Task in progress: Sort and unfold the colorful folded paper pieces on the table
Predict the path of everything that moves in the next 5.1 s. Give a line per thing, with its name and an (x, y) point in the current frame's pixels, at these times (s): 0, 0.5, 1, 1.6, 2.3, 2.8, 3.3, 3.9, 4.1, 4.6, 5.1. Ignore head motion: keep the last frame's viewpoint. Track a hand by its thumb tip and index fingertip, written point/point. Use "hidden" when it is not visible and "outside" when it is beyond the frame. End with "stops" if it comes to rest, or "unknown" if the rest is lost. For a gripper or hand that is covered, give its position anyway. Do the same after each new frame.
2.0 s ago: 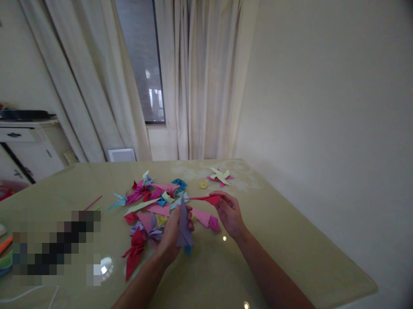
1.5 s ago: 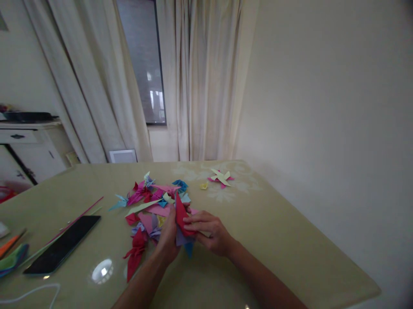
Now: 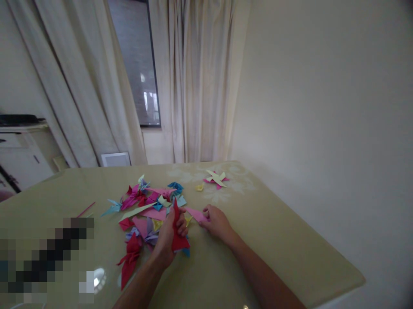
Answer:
stack of folded paper triangles: (179, 233) (180, 235) (176, 232) (177, 232) (178, 224) (187, 238) (198, 229) (211, 191) (207, 198) (210, 194) (206, 206)
red paper triangle: (178, 232) (180, 235) (175, 220) hidden hidden hidden hidden hidden hidden hidden hidden
pink paper triangle: (197, 216) (203, 201) (177, 233) (173, 234) (173, 223) (181, 238) (192, 228) (210, 191) (206, 198) (211, 194) (209, 206)
blue origami piece: (186, 251) (186, 251) (186, 251) (186, 251) (186, 251) (186, 251) (186, 251) (180, 243) (183, 233) (183, 202) (183, 201)
left hand: (175, 205)/(183, 211) (179, 206)/(187, 208) (177, 204)/(185, 210) (176, 204)/(184, 212) (178, 208)/(180, 221) (186, 211)/(189, 230) (196, 216)/(208, 227) (184, 221)/(182, 218) (186, 221)/(182, 222) (176, 205)/(173, 203) (176, 206)/(172, 203)
right hand: (201, 222)/(203, 216) (205, 206)/(207, 205) (188, 236)/(182, 238) (187, 240)/(181, 242) (177, 260)/(171, 245) (195, 215)/(191, 212) (209, 202)/(205, 207) (224, 190)/(225, 193) (220, 194)/(222, 196) (220, 194)/(222, 196) (219, 200)/(219, 200)

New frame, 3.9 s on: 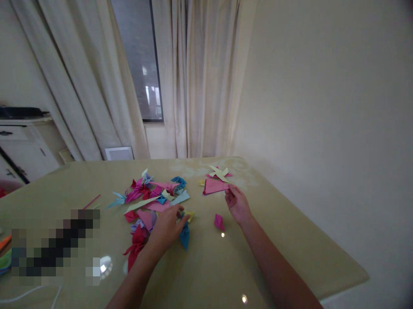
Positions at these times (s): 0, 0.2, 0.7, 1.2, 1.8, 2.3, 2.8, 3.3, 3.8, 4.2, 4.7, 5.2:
stack of folded paper triangles: (214, 186) (210, 193) (214, 190) (210, 201) (226, 196) (231, 196) (222, 206) (270, 229) (254, 264) (238, 265) stops
pink paper triangle: (214, 186) (210, 193) (214, 190) (210, 201) (226, 196) (232, 196) (224, 206) (269, 233) hidden hidden hidden hidden
blue origami piece: (185, 236) (188, 227) (187, 197) (186, 196) (185, 198) (181, 197) (179, 197) (181, 196) (183, 196) (204, 209) (236, 201) (229, 202)
left hand: (188, 215)/(186, 212) (190, 215)/(186, 216) (180, 200)/(176, 197) (180, 201)/(175, 197) (179, 201)/(173, 204) (175, 200)/(169, 202) (176, 198)/(171, 201) (179, 200)/(175, 196) (183, 202)/(181, 198) (203, 216)/(201, 214) (212, 236)/(218, 221) (216, 221)/(216, 219)
right hand: (228, 185)/(228, 188) (223, 190)/(226, 191) (224, 189)/(226, 192) (222, 195)/(223, 195) (240, 196)/(237, 196) (246, 196)/(242, 197) (239, 196)/(237, 194) (276, 230)/(272, 226) (210, 251)/(210, 253) (205, 207)/(206, 209) (238, 200)/(234, 199) (231, 201)/(228, 201)

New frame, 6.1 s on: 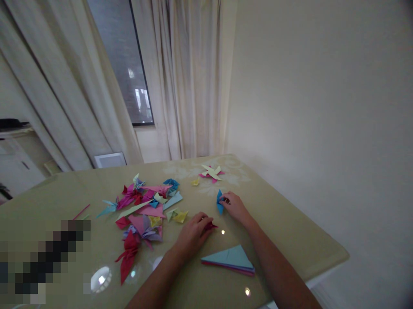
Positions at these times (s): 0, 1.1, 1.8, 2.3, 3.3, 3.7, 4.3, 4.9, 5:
blue origami piece: (220, 202) (226, 217) (221, 219) (224, 191) (220, 185) stops
magenta origami piece: (211, 226) (207, 209) (209, 192) (209, 192) (216, 202) (233, 205) (233, 203) (236, 212) (236, 212)
yellow origami piece: (181, 217) (181, 217) (181, 217) (181, 217) (201, 222) (208, 224) (217, 217) (227, 215) (227, 215)
pale green origami piece: (172, 215) (172, 215) (172, 215) (172, 215) (197, 217) (207, 217) (222, 212) (237, 192) (244, 194)
left hand: (210, 230)/(215, 223) (208, 221)/(208, 220) (211, 226)/(214, 218) (209, 223)/(212, 223) (185, 214)/(186, 204) (211, 227)/(206, 207) (216, 221)/(217, 202) (218, 210)/(224, 205) (210, 199)/(214, 192)
right hand: (221, 201)/(218, 200) (228, 218)/(225, 215) (221, 222)/(221, 218) (225, 193)/(225, 193) (216, 205)/(214, 205) (231, 209)/(230, 209) (232, 204)/(229, 204) (239, 192)/(236, 191) (244, 192)/(241, 191)

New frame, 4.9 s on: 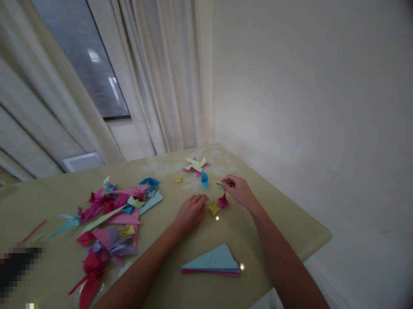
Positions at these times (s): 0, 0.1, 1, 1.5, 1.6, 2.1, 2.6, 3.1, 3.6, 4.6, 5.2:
pale green origami piece: (221, 185) (228, 186) (232, 195) (228, 197) (226, 198) (223, 200) stops
small yellow origami piece: (178, 179) (178, 179) (188, 192) (195, 201) (199, 211) (202, 222) stops
light blue paper triangle: (152, 203) (152, 203) (152, 203) (152, 203) (152, 203) (152, 203) (165, 211) (172, 217) (180, 218) (183, 286) outside
pink paper triangle: (128, 218) (128, 218) (128, 218) (128, 218) (128, 218) (128, 218) (128, 218) (128, 218) (128, 218) (124, 217) (156, 226)
left hand: (202, 206)/(209, 200) (194, 196)/(198, 187) (177, 184)/(172, 178) (193, 204)/(197, 197) (195, 212)/(202, 205) (168, 216)/(179, 200) (163, 214)/(162, 211) (169, 217)/(171, 217) (184, 217)/(185, 214) (133, 228)/(136, 222) (157, 228)/(165, 227)
right hand: (223, 185)/(221, 184) (229, 184)/(226, 183) (234, 189)/(229, 189) (228, 191)/(225, 192) (227, 191)/(224, 193) (222, 188)/(219, 191) (221, 186)/(218, 190) (221, 183)/(218, 184) (197, 204)/(193, 201) (223, 249)/(231, 253) (209, 240)/(214, 231)

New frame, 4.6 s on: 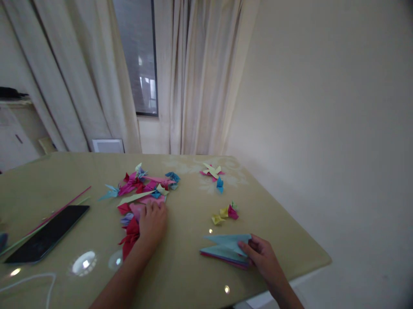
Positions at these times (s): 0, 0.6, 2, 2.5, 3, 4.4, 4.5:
light blue paper triangle: (231, 242) (227, 251) (227, 251) (227, 251) (227, 251) hidden hidden
pink paper triangle: (152, 200) (176, 215) (190, 222) (227, 231) (232, 254) stops
yellow origami piece: (156, 212) (156, 212) (156, 212) (156, 212) (156, 212) (174, 242) (174, 241)
left hand: (161, 210)/(161, 206) (179, 216)/(185, 217) (194, 210)/(191, 210) (209, 230)/(207, 232) (216, 253)/(220, 251) (174, 228)/(180, 229) (178, 227)/(183, 229)
right hand: (239, 242)/(242, 249) (229, 232)/(230, 228) (201, 238)/(195, 227) (239, 226)/(238, 236) (241, 244)/(242, 232) (226, 262)/(227, 243) (226, 261)/(227, 243)

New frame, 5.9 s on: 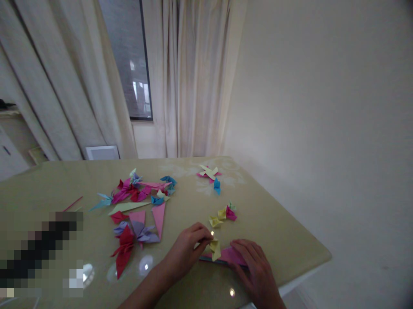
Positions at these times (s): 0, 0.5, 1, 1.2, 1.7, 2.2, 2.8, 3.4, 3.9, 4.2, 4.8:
yellow origami piece: (214, 249) (220, 254) (251, 217) (244, 203) (241, 205) (238, 208) stops
pink paper triangle: (159, 216) (159, 216) (159, 210) (182, 219) (200, 223) (229, 238) (222, 253) (220, 258) (216, 259) stops
light blue paper triangle: hidden hidden hidden (170, 210) (170, 210) (174, 213) (181, 221) (188, 214) (194, 219) (218, 250) (226, 251)
left hand: (211, 240)/(215, 244) (218, 252)/(217, 252) (165, 222)/(160, 219) (177, 225)/(179, 224) (193, 222)/(197, 227) (176, 218)/(175, 212) (179, 225)/(182, 213) (175, 223)/(188, 215) (192, 212)/(191, 213) (214, 241)/(210, 236) (209, 235)/(210, 230)
right hand: (233, 260)/(230, 244) (224, 262)/(218, 250) (244, 214)/(246, 211) (240, 201)/(242, 201) (227, 215)/(226, 208) (242, 237)/(239, 236) (232, 245)/(230, 239) (228, 249)/(226, 245) (227, 252)/(225, 244) (230, 261)/(226, 243) (240, 247)/(235, 248)

